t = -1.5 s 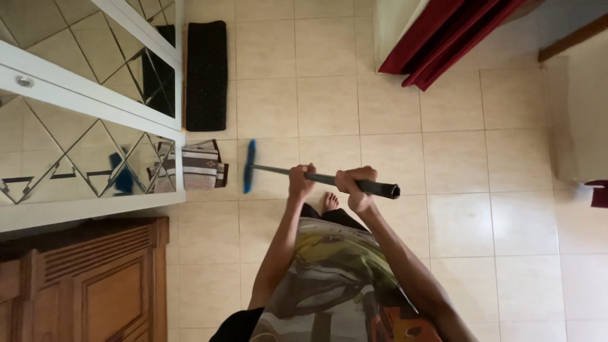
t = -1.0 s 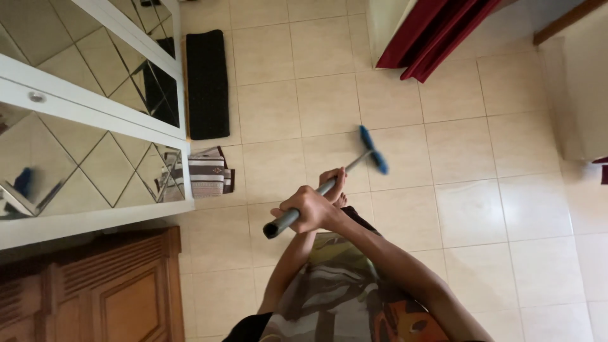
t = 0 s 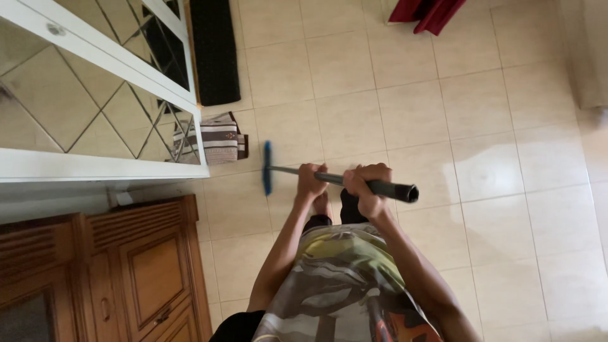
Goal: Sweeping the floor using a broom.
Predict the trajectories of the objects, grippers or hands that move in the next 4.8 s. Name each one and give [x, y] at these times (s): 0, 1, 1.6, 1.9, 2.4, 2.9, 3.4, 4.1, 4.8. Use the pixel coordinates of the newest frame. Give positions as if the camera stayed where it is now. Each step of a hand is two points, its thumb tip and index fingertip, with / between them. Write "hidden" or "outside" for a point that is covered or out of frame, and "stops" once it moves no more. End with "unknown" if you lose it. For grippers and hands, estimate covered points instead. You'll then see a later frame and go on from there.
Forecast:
broom with blue head and grey handle: [318, 176] [375, 181] [371, 191] [375, 192] [375, 195] [358, 194] [370, 207] [342, 219] [356, 261]
left hand: [328, 163]/[324, 178] [378, 174]/[371, 181] [369, 177]/[363, 188] [383, 177]/[379, 184] [370, 187]/[368, 190] [362, 185]/[358, 188] [381, 195]/[378, 191] [344, 210]/[344, 212] [370, 242]/[367, 237]
right hand: [351, 173]/[355, 190] [434, 185]/[435, 197] [382, 212]/[392, 220] [332, 226]/[348, 232] [396, 221]/[394, 221] [391, 199]/[400, 213] [319, 232]/[339, 238] [394, 215]/[399, 230] [300, 296]/[317, 301]

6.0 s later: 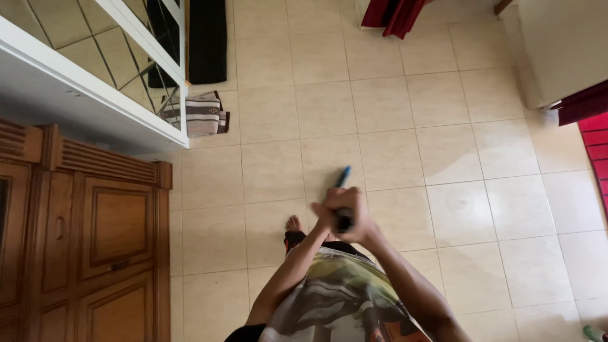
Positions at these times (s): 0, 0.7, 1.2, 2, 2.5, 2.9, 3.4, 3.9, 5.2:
broom with blue head and grey handle: [339, 200] [334, 189] [321, 192] [338, 207] [321, 210] [304, 217] [298, 229] [280, 240] [282, 260]
left hand: [310, 204]/[332, 208] [337, 192]/[334, 198] [321, 191]/[319, 195] [351, 194]/[355, 198] [323, 208]/[327, 209] [310, 213]/[313, 212] [317, 218]/[314, 226] [295, 229]/[296, 229] [303, 245]/[302, 249]
right hand: [319, 210]/[335, 218] [358, 175]/[365, 188] [361, 176]/[366, 197] [296, 223]/[311, 230] [354, 208]/[356, 217] [330, 203]/[339, 228] [239, 251]/[259, 259] [271, 258]/[276, 260] [220, 285]/[240, 291]

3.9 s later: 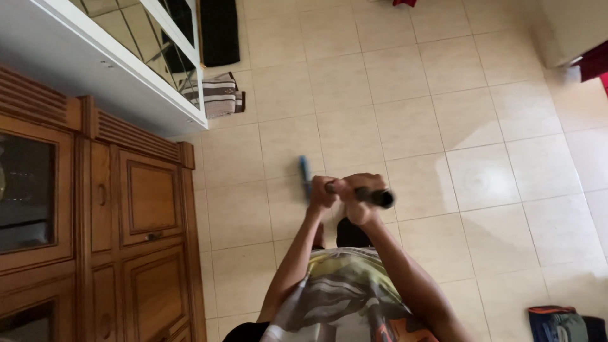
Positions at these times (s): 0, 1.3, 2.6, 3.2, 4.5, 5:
broom with blue head and grey handle: [331, 188] [336, 204] [370, 204] [362, 208] [339, 239] [311, 254]
left hand: [335, 185]/[336, 186] [350, 194]/[348, 199] [372, 197]/[376, 207] [360, 203]/[356, 206] [344, 231]/[347, 227] [317, 242]/[312, 248]
right hand: [341, 188]/[342, 193] [288, 223]/[305, 229] [335, 224]/[342, 225] [378, 207]/[381, 217] [291, 268]/[311, 273] [349, 252]/[349, 268]

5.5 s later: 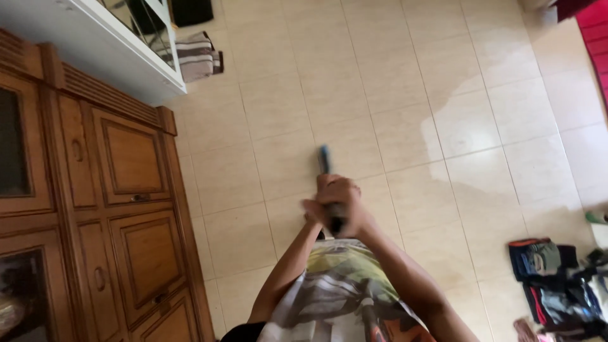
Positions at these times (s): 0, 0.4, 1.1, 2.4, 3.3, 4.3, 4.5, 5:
broom with blue head and grey handle: [330, 188] [338, 197] [337, 198] [361, 195] [376, 214] [363, 223] [375, 236] [350, 244]
left hand: [345, 183]/[341, 186] [347, 194]/[348, 189] [337, 190]/[333, 198] [356, 191]/[351, 194] [389, 201]/[384, 195] [363, 212]/[361, 212] [377, 223]/[381, 222] [362, 226]/[359, 223]
right hand: [305, 205]/[320, 211] [293, 216]/[309, 222] [382, 183]/[389, 203] [418, 180]/[420, 192] [333, 238]/[347, 242] [407, 222]/[411, 239] [374, 269]/[385, 268] [303, 282]/[324, 285]

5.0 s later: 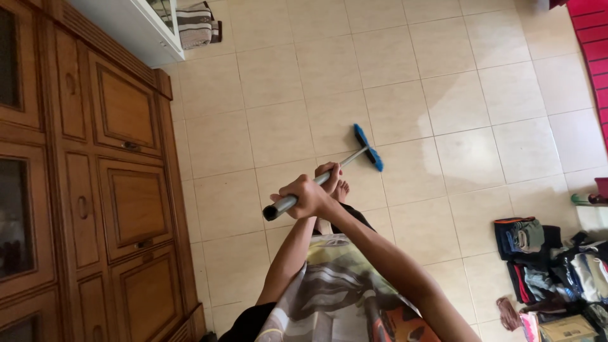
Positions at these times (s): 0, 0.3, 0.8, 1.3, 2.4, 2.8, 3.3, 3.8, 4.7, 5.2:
broom with blue head and grey handle: [324, 178] [332, 181] [334, 180] [368, 185] [350, 193] [358, 197] [348, 216] [322, 216] [336, 246] [330, 245]
left hand: [339, 169]/[336, 168] [346, 175]/[342, 176] [334, 178]/[332, 183] [376, 183]/[370, 184] [347, 183]/[346, 190] [364, 191]/[368, 188] [340, 208]/[350, 202] [326, 205]/[321, 212] [348, 232]/[346, 230] [330, 229]/[326, 234]
right hand: [274, 199]/[294, 204] [309, 202]/[326, 200] [382, 160]/[388, 180] [341, 211]/[352, 214] [391, 181]/[402, 203] [330, 218]/[340, 222] [330, 237]/[345, 239] [363, 209]/[370, 231] [295, 281]/[315, 285] [376, 251]/[382, 271]

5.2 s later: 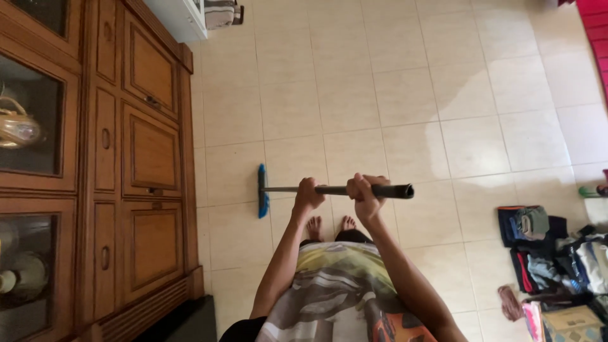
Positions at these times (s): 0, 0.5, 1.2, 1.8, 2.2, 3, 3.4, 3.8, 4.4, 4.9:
broom with blue head and grey handle: [320, 190] [347, 190] [356, 191] [358, 191] [348, 200] [327, 203] [340, 209] [329, 222] [320, 221] [337, 224]
left hand: [324, 187]/[320, 192] [357, 186]/[351, 190] [363, 186]/[353, 194] [362, 180]/[353, 192] [347, 197]/[355, 194] [334, 192]/[327, 203] [351, 195]/[343, 207] [337, 213]/[344, 212] [334, 206]/[327, 216] [347, 207]/[339, 219]
right hand: [359, 175]/[365, 197] [322, 196]/[338, 208] [390, 180]/[392, 200] [377, 188]/[382, 201] [305, 221]/[315, 228] [365, 195]/[373, 216] [355, 208]/[361, 225] [283, 238]/[299, 244] [345, 218]/[348, 234] [349, 232]/[355, 247]

